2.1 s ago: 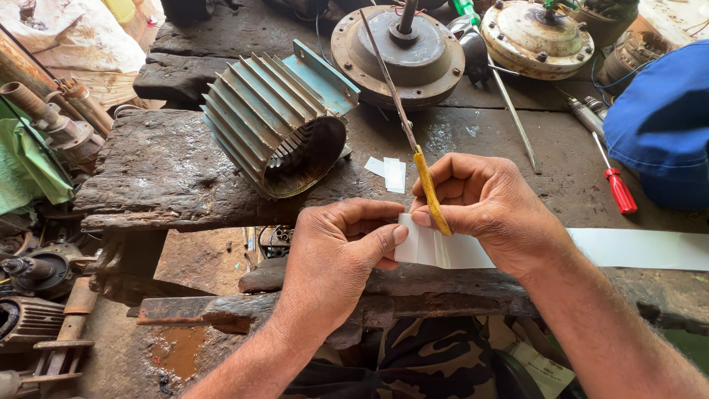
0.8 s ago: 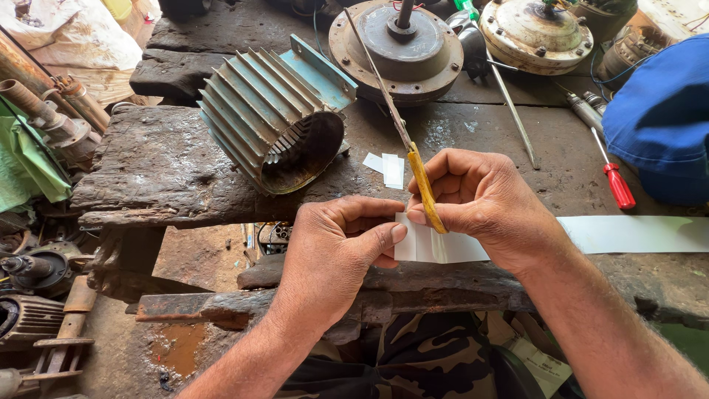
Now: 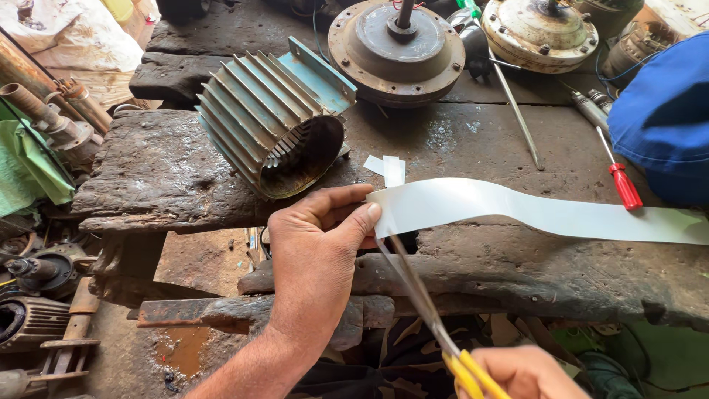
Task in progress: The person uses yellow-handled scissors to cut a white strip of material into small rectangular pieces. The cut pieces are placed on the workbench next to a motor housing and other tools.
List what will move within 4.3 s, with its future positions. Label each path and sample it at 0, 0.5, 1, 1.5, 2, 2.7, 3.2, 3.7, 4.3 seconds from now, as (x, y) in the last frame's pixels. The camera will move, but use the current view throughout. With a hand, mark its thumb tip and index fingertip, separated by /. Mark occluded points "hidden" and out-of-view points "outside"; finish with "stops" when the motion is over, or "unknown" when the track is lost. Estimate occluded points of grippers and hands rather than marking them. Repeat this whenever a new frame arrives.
yellow-handled scissors: (442, 337) (419, 291) (412, 291) (409, 292) (405, 280) (401, 270) (401, 263) (483, 227) (487, 185)
long white strip: (537, 213) (532, 209) (526, 218) (527, 217) (529, 215) (528, 224) (548, 230) stops
small off-white template piece: (382, 215) (381, 218) (377, 220) (377, 221) (378, 225) (377, 227) (378, 226) (388, 176) (378, 237)
left hand: (375, 205)/(374, 189) (375, 210)/(374, 192) (372, 210)/(372, 193) (371, 213)/(371, 195) (370, 215)/(372, 197) (371, 219)/(371, 200) (372, 218)/(370, 202) (382, 174)/(378, 179) (382, 225)/(371, 238)
right hand: (491, 378)/(471, 386) (448, 366)/(433, 356) (438, 366)/(423, 356) (427, 366)/(424, 357) (424, 355)/(416, 345) (415, 341)/(411, 333) (415, 331)/(411, 324) (475, 309)/(468, 292) (459, 249)/(476, 223)

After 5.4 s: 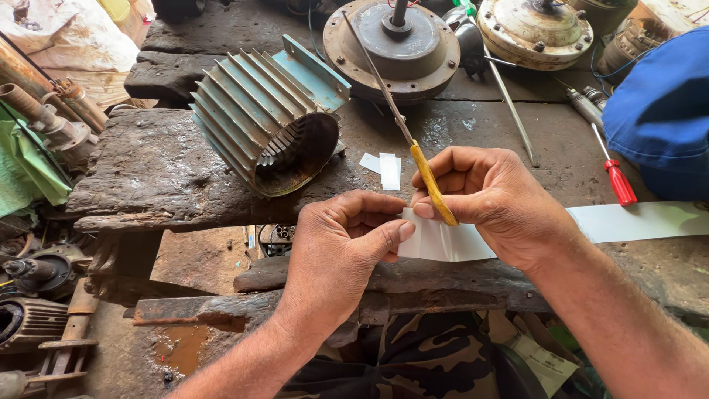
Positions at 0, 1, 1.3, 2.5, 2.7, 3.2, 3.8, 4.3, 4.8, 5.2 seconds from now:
yellow-handled scissors: (403, 127) (399, 129) (583, 98) (411, 291) (404, 287) (400, 286) (398, 274) (394, 263) (392, 257) (435, 245)
long white strip: (571, 225) (571, 223) (520, 231) (527, 204) (525, 209) (523, 213) (521, 210) (520, 214) (521, 220) (529, 222)
small off-white template piece: (410, 234) (410, 236) (403, 229) (376, 212) (374, 213) (372, 215) (372, 217) (372, 218) (373, 221) (382, 204)
left hand: (410, 225)/(407, 210) (410, 226)/(407, 213) (401, 221)/(398, 198) (370, 204)/(368, 184) (371, 204)/(368, 186) (366, 209)/(366, 189) (368, 210)/(365, 192) (368, 210)/(365, 193) (370, 212)/(367, 199) (377, 189)/(375, 186)
right hand: (423, 212)/(418, 184) (422, 209)/(418, 183) (519, 218)/(512, 189) (438, 369)/(425, 363) (430, 357)/(413, 355) (422, 358)/(413, 350) (414, 342)/(406, 336) (411, 327)/(402, 325) (403, 321)/(399, 319) (437, 328)/(428, 316)

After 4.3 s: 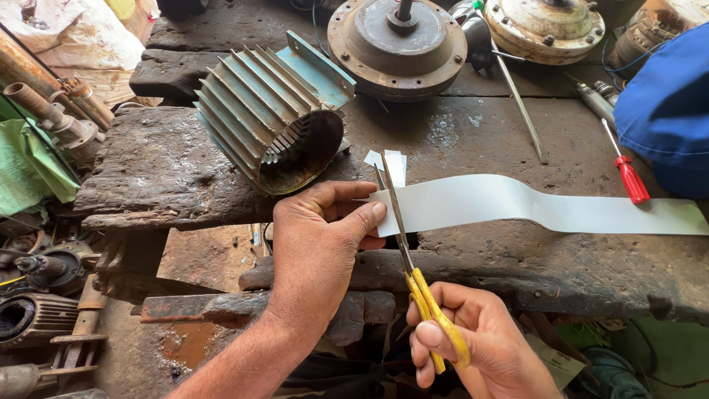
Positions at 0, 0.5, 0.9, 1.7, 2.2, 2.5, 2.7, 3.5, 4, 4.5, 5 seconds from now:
yellow-handled scissors: (407, 258) (404, 252) (448, 240) (521, 178) (469, 115) (391, 125) (405, 119) (407, 115) (403, 115) (441, 285) (423, 281)
long white strip: (537, 208) (538, 214) (547, 216) (547, 216) (520, 210) (563, 216) (569, 221) (569, 222) (566, 220) (516, 193) (515, 170)
small off-white template piece: (384, 213) (386, 216) (395, 199) (379, 224) (396, 213) (402, 222) (407, 225) (406, 226) (404, 227) (370, 202) (367, 200)
left hand: (381, 205)/(377, 188) (383, 207)/(379, 194) (390, 183)/(387, 181) (384, 217)/(365, 231) (397, 211)/(388, 178) (403, 219)/(400, 191) (406, 219)/(404, 196) (404, 216)/(404, 199) (403, 215)/(404, 201) (363, 193)/(365, 179) (362, 192)/(361, 177)
right hand: (425, 323)/(415, 320) (416, 317)/(411, 314) (451, 324)/(441, 311) (490, 258)/(494, 238) (451, 209)/(467, 168) (412, 210)/(409, 175) (420, 205)/(418, 176) (420, 204)/(419, 174) (418, 201)/(419, 175) (479, 370)/(457, 345) (458, 359)/(439, 348)

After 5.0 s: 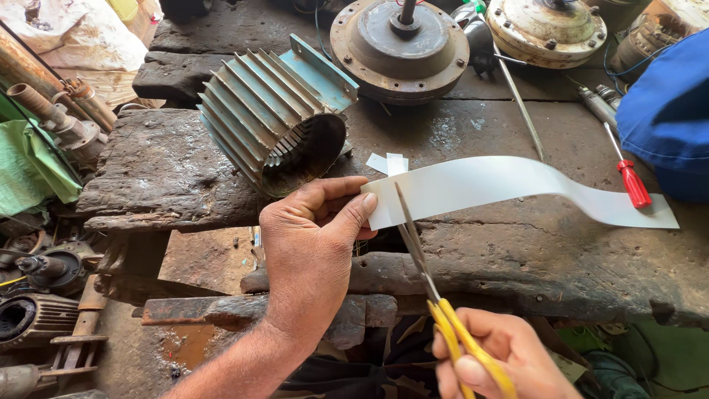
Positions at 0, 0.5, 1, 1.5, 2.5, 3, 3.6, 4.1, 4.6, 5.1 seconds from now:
yellow-handled scissors: (430, 287) (410, 279) (409, 283) (409, 270) (402, 254) (451, 236) (525, 190) (521, 170) (418, 146) (407, 134)
long white strip: (526, 176) (523, 190) (522, 209) (528, 195) (522, 209) (524, 221) (524, 221) (524, 221) (581, 216) (570, 219)
small off-white template piece: (376, 206) (379, 208) (379, 211) (384, 213) (382, 217) (386, 206) (372, 210) (378, 250) (404, 236) (412, 239)
left hand: (371, 197)/(370, 182) (374, 198)/(373, 184) (375, 201)/(374, 187) (378, 204)/(377, 191) (380, 206)/(378, 199) (378, 189)/(376, 186) (368, 200)/(357, 208) (380, 237)/(369, 254) (407, 228)/(396, 190) (406, 230)/(407, 214)
right hand: (466, 367)/(446, 355) (440, 354)/(420, 344) (428, 359)/(421, 346) (426, 342)/(416, 333) (413, 319)/(407, 313) (446, 314)/(441, 300) (486, 267)/(489, 249) (486, 244)/(492, 223) (435, 229)/(439, 181) (426, 218)/(422, 191)

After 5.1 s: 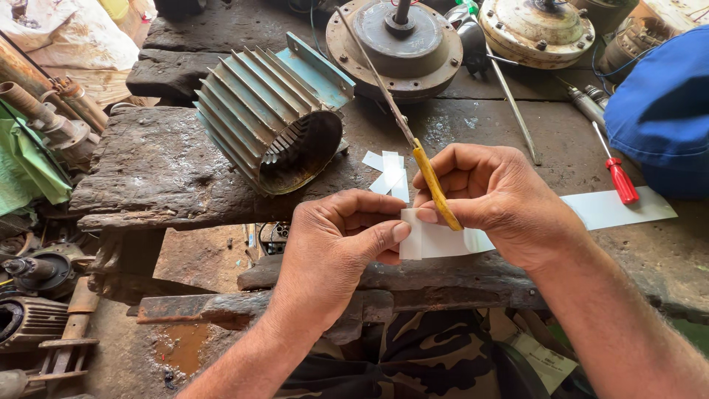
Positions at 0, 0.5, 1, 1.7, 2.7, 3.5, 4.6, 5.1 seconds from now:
yellow-handled scissors: (405, 130) (406, 131) (405, 130) (577, 129) (440, 307) (418, 300) (415, 288) (412, 276)
long white strip: (567, 213) (565, 213) (564, 213) (509, 222) (524, 214) stops
small off-white template piece: (411, 235) (412, 237) (412, 237) (402, 230) (394, 227) stops
left hand: (405, 226)/(406, 210) (406, 228)/(407, 215) (408, 230)/(407, 214) (400, 222)/(398, 201) (390, 219)/(389, 198) (387, 219)/(387, 200) stops
right hand: (424, 213)/(420, 186) (424, 214)/(421, 189) (422, 214)/(420, 189) (515, 250)/(534, 196) (475, 380)/(452, 367) (439, 371)/(425, 363) (427, 361)/(422, 351) (428, 346)/(418, 338)

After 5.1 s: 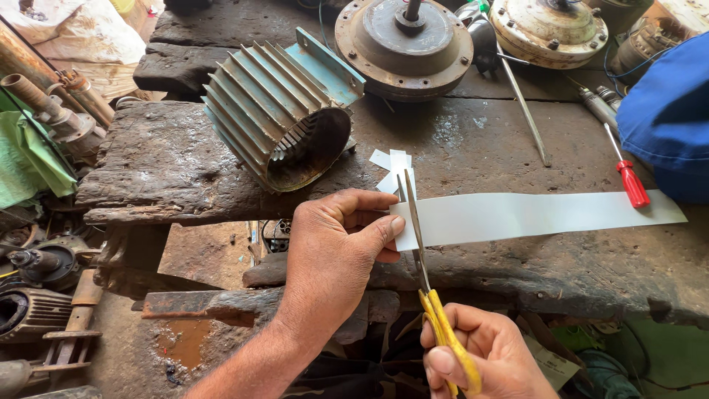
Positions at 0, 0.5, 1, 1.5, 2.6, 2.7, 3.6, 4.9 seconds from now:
yellow-handled scissors: (422, 276) (421, 266) (422, 281) (470, 279) (519, 178) (513, 176) (409, 132) (409, 130)
long white strip: (539, 214) (541, 216) (549, 216) (549, 216) (549, 216) (549, 216) (592, 216) (581, 216)
small off-white template piece: (403, 226) (406, 226) (389, 212) (401, 172) (408, 239) (412, 237) (422, 239) (421, 237)
small white rectangular piece: hidden hidden (393, 215) (405, 183) (402, 197) stops
left hand: (400, 219)/(399, 203) (402, 218)/(401, 205) (384, 204)/(378, 182) (399, 164)/(392, 170) (407, 228)/(397, 237) (411, 227)/(404, 235) (422, 229)/(417, 216) (419, 228)/(416, 216)
right hand: (439, 349)/(427, 339) (436, 337)/(426, 329) (453, 363)/(434, 353) (492, 375)/(468, 353) (494, 255)/(500, 234) (488, 250)/(494, 229) (435, 218)/(430, 193) (430, 216)/(427, 192)

